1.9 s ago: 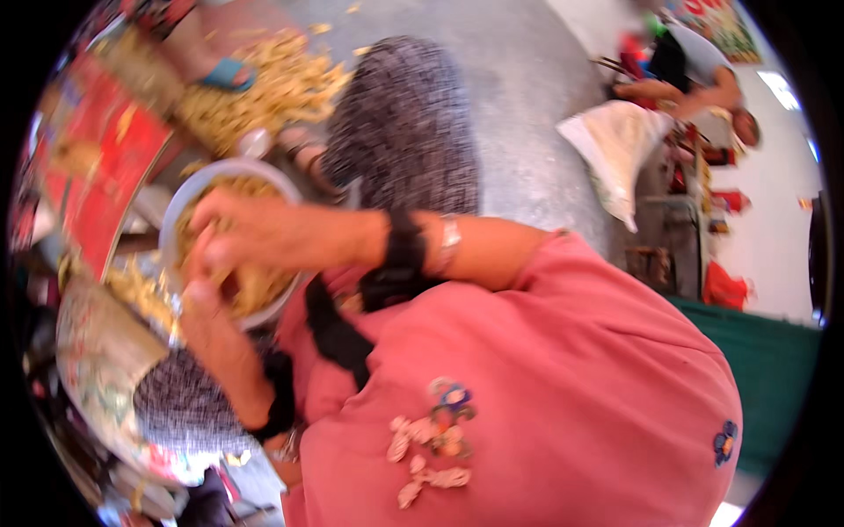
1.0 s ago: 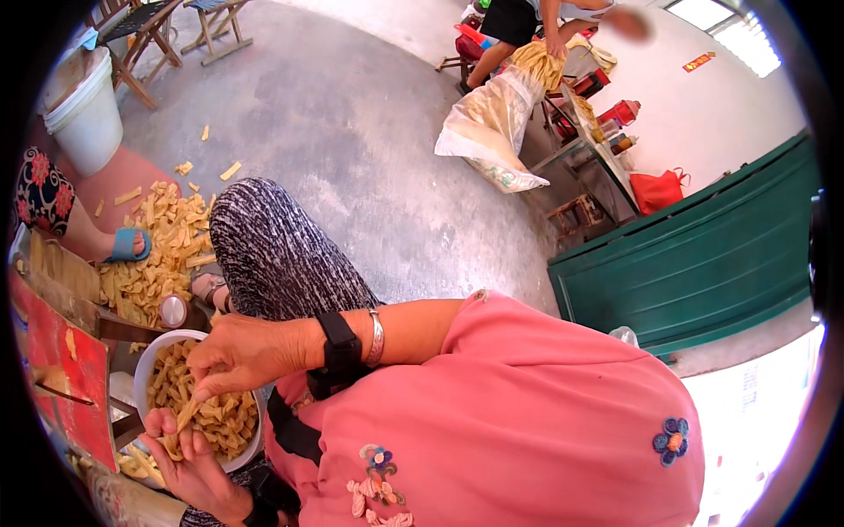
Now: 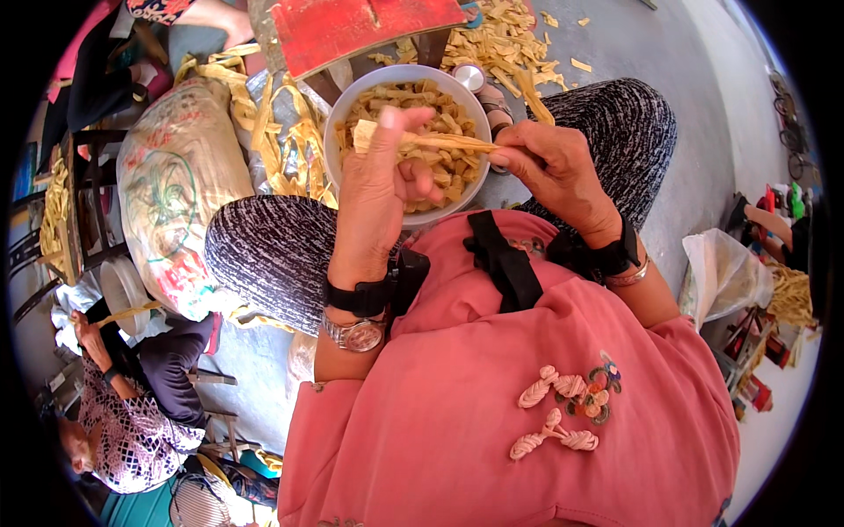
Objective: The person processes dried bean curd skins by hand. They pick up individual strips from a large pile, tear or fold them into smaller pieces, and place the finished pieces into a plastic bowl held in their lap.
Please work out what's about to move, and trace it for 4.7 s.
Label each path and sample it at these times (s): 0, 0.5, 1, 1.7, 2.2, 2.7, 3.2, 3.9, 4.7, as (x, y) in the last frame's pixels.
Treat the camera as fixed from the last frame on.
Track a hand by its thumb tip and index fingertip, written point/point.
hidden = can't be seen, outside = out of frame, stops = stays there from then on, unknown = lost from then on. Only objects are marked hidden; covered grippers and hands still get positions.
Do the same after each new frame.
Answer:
long bean curd skin strip: (435, 141) (397, 147) (392, 25) (494, 48) (657, 33) (666, 33) (651, 39) (658, 42) (638, 36)
tangled bunch of bean curd skin strips: (283, 138) (283, 138) (283, 138) (283, 138) (283, 138) (283, 138) (272, 172) (271, 107) (244, 90)
left hand: (386, 112)/(429, 118) (391, 134)/(396, 131) (336, 24)/(340, 20) (378, 125)/(362, 112) (210, 239)/(219, 232) (321, 226)/(272, 219) (325, 222)/(305, 215) (283, 163)/(272, 160) (273, 202)/(279, 212)
right hand: (494, 158)/(501, 147) (430, 151)/(442, 170) (454, 18)/(474, 35) (519, 37)/(522, 45) (665, 32)/(651, 38) (665, 28)/(657, 43) (655, 26)/(647, 44) (659, 31)/(655, 49) (646, 25)/(639, 41)

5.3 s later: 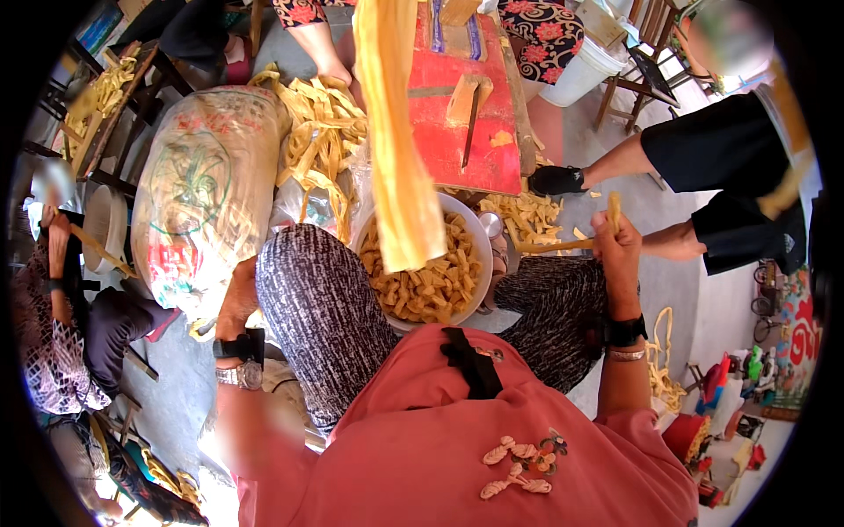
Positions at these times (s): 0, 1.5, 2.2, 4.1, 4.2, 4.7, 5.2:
long bean curd skin strip: (600, 235) (606, 218) (624, 208) (591, 222) (562, 247) (418, 307) (450, 289)
thin twisted bean curd skin strip: (219, 325) (219, 325) (248, 332) (183, 199) (192, 198) hidden hidden
left hand: (283, 274)/(283, 261) (288, 302)/(297, 301) (284, 347)/(282, 346) (266, 165)/(256, 137) (315, 220)/(315, 199) (407, 262)/(437, 268) (412, 278)/(405, 304)
right hand: (601, 217)/(600, 226) (609, 204)/(600, 211) (632, 200)/(618, 209) (595, 226)/(577, 227) (570, 246)/(548, 246) (428, 350)/(422, 352) (451, 276)/(461, 265)

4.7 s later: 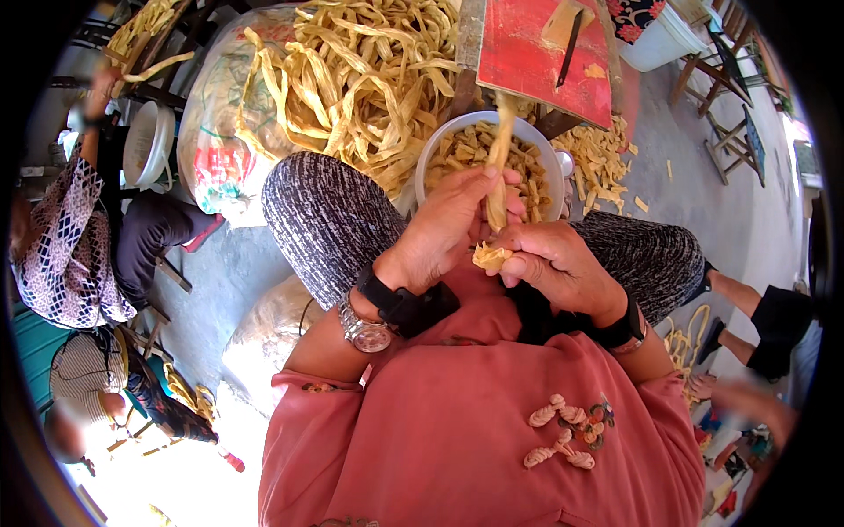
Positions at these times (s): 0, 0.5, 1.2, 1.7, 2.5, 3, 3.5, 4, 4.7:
long bean curd skin strip: (496, 217) (536, 202) (522, 212) (538, 188) (535, 187) (531, 186) (528, 180) (530, 192) (589, 198)
left hand: (489, 169)/(517, 183) (496, 183)/(485, 210) (524, 218)/(517, 198) (536, 202)/(556, 149) (541, 165)/(544, 154) (488, 128)/(540, 152) (524, 160)/(531, 169) (497, 165)/(497, 166) (532, 184)/(540, 215)
right hand: (505, 263)/(494, 267) (540, 187)/(552, 178) (532, 193)/(519, 209) (571, 174)/(546, 201) (566, 165)/(540, 175) (577, 200)/(569, 203) (557, 207)/(571, 197) (565, 222)/(579, 220) (563, 239)/(566, 225)

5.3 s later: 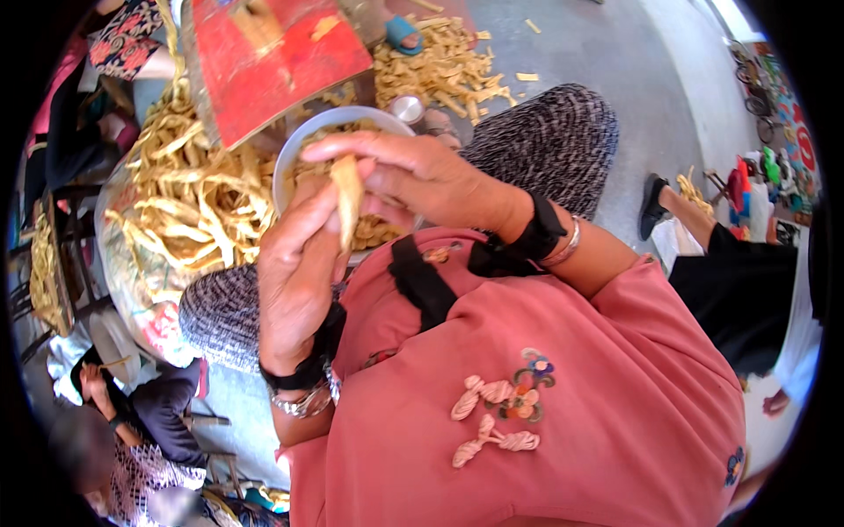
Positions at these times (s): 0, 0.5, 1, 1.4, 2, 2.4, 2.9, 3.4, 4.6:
long bean curd skin strip: (347, 195) (347, 185) (328, 185) (328, 167) (333, 163) (341, 173) (340, 181) hidden (374, 240)
left hand: (338, 221)/(351, 173) (337, 171)/(337, 157) (315, 169)/(329, 160) (330, 164)/(337, 160) (342, 166)/(341, 161) (340, 181)/(341, 179) (339, 210)/(328, 198) (369, 188)/(327, 152) (363, 239)/(357, 225)
right hand: (360, 180)/(315, 157) (359, 187)/(355, 184) (351, 203)/(331, 180) (346, 173)/(335, 166) (355, 162)/(357, 157) (355, 179)/(339, 157) (356, 183)/(344, 174) (368, 184)/(353, 171) (370, 219)/(369, 223)

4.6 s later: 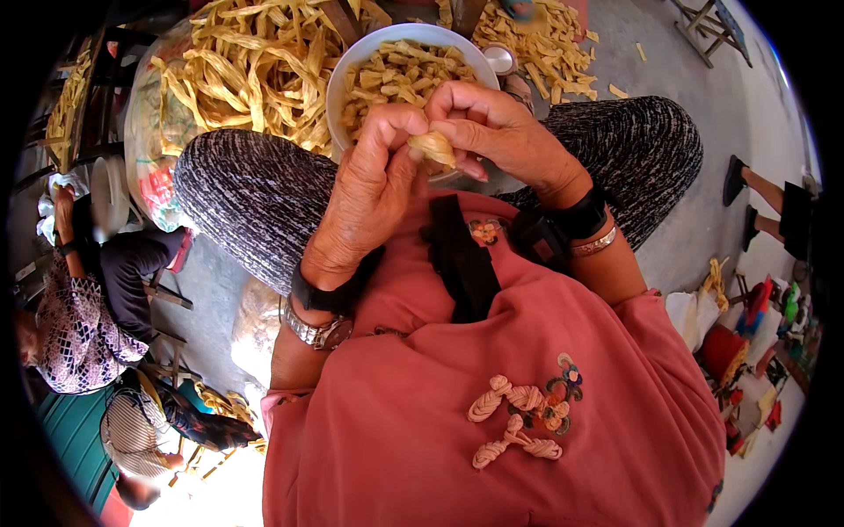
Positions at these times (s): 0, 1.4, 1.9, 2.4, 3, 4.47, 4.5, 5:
long bean curd skin strip: (433, 149) (482, 111) (482, 77) (486, 73) outside hidden hidden hidden
left hand: (419, 145)/(421, 125) (447, 148)/(471, 126) (448, 111)/(451, 66) (439, 101)/(434, 70) outside (157, 157)/(168, 155) (164, 160)/(175, 159) (155, 153)/(163, 146)
right hand: (440, 123)/(435, 130) (489, 70)/(483, 86) (465, 66)/(450, 92) (475, 71)/(479, 74) outside (392, 85)/(396, 79) (384, 86)/(388, 79) (362, 103)/(384, 93)

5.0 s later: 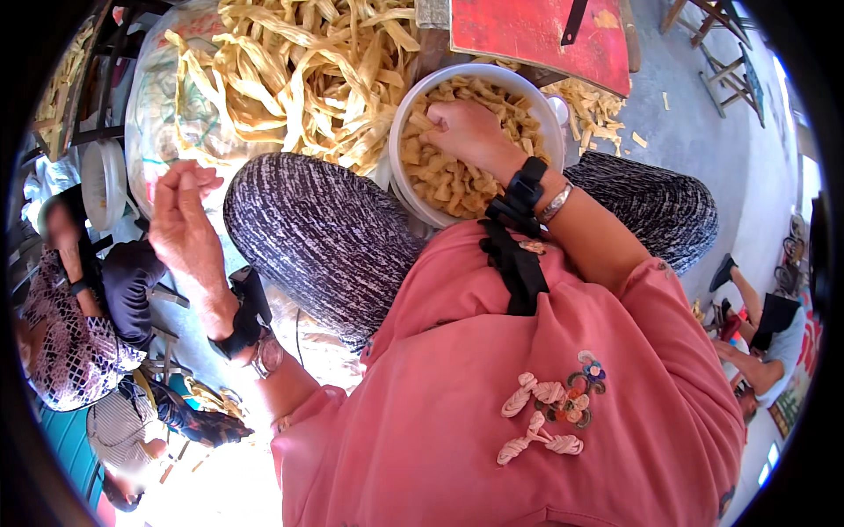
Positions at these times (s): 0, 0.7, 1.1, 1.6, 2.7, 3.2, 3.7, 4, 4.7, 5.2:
short bean curd skin piece: (430, 124) (522, 119) (563, 105) (583, 114) (566, 5) (539, 8) hidden hidden hidden hidden
wide bean curd skin strip: hidden hidden hidden hidden hidden hidden hidden (355, 63) (342, 69) (306, 75)
left hand: (188, 174)/(197, 162) (511, 121)/(510, 113) (555, 112)/(557, 94) (579, 135)/(579, 122) outside (514, 3)/(524, 2) (453, 38)/(452, 37) (300, 63)/(311, 61) (365, 83)/(365, 89) (252, 57)/(276, 52)
right hand: (422, 134)/(445, 127) (537, 117)/(528, 119) (586, 95)/(565, 108) (613, 102)/(586, 147) (595, 19)/(583, 16) (579, 23)/(572, 21) (641, 43)/(639, 32) (633, 34)/(627, 24) (642, 40)/(632, 30) (672, 85)/(648, 76)

